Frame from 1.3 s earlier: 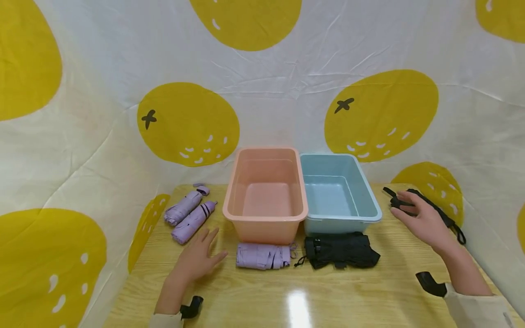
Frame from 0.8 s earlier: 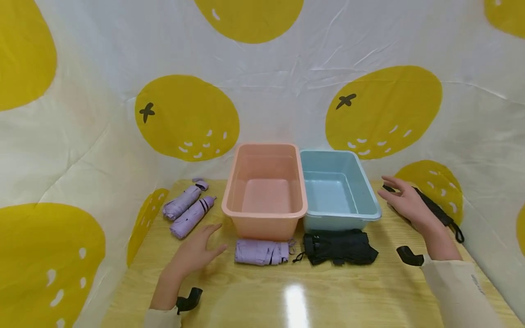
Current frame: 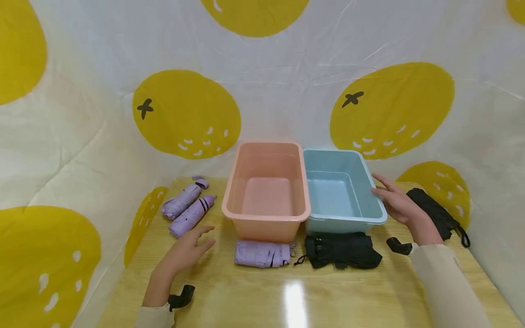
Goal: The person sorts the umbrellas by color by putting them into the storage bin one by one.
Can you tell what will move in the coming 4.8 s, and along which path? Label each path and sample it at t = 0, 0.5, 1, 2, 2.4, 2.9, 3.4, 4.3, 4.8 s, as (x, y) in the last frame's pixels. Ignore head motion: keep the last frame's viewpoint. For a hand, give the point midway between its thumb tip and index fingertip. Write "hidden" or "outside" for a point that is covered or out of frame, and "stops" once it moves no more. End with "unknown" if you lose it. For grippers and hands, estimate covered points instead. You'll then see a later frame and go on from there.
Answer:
purple folded umbrella: (192, 216) (192, 216) (197, 213) (198, 215) (198, 215) (195, 208) (191, 196) (242, 157) (294, 156)
left hand: (212, 236) (205, 227) (195, 215) (200, 214) (197, 216) (196, 206) (195, 191) (249, 150) (302, 149)

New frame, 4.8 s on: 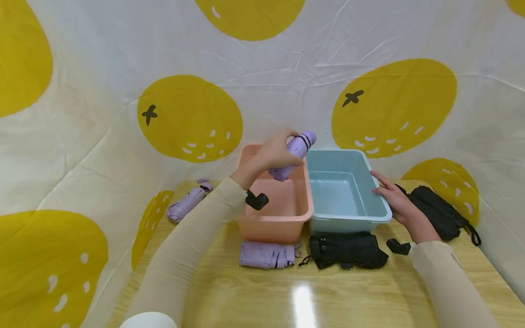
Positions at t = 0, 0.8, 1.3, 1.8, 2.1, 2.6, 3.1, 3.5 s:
purple folded umbrella: (294, 155) (340, 172) (344, 178) (343, 178) (340, 180) (339, 195) (339, 199) (339, 199)
left hand: (301, 148) (349, 165) (350, 172) (347, 172) (346, 174) (344, 187) (343, 178) (346, 160)

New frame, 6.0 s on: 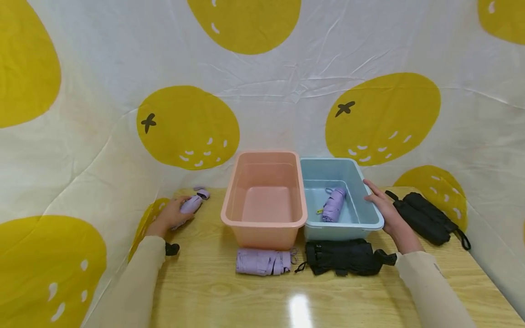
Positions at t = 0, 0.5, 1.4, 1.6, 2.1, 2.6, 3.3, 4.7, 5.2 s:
purple folded umbrella: (188, 210) (190, 210) (188, 192) (192, 183) (212, 162) (249, 150) (317, 150) (335, 177) (335, 180)
left hand: (189, 207) (190, 207) (186, 185) (192, 175) (214, 152) (254, 141) (322, 141) (338, 172) (338, 179)

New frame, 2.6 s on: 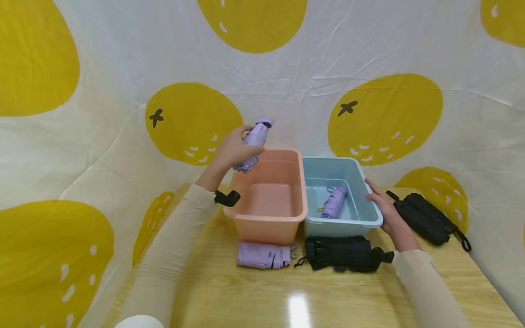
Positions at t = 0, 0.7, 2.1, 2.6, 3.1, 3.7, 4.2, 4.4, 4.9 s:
purple folded umbrella: (253, 145) (317, 147) (335, 175) (335, 178) (337, 181) (336, 186) (321, 192) stops
left hand: (258, 138) (324, 140) (339, 170) (339, 177) (340, 183) (337, 190) (334, 179) (333, 169) (312, 156)

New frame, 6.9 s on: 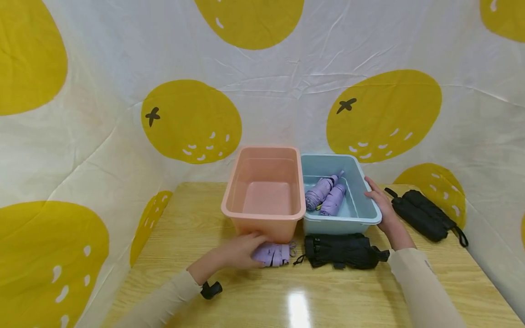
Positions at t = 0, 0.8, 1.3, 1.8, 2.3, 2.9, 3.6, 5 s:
purple folded umbrella: (266, 254) (244, 259) (215, 254) (204, 236) (203, 219) (205, 208) (207, 208) (196, 199)
left hand: (268, 255) (248, 260) (219, 255) (206, 235) (201, 216) (203, 205) (205, 206) (194, 194)

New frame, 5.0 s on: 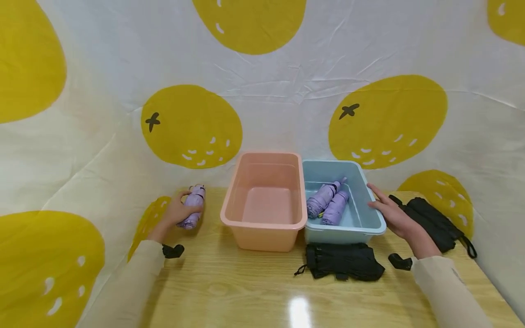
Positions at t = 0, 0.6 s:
purple folded umbrella: (193, 207) (196, 167)
left hand: (193, 200) (198, 160)

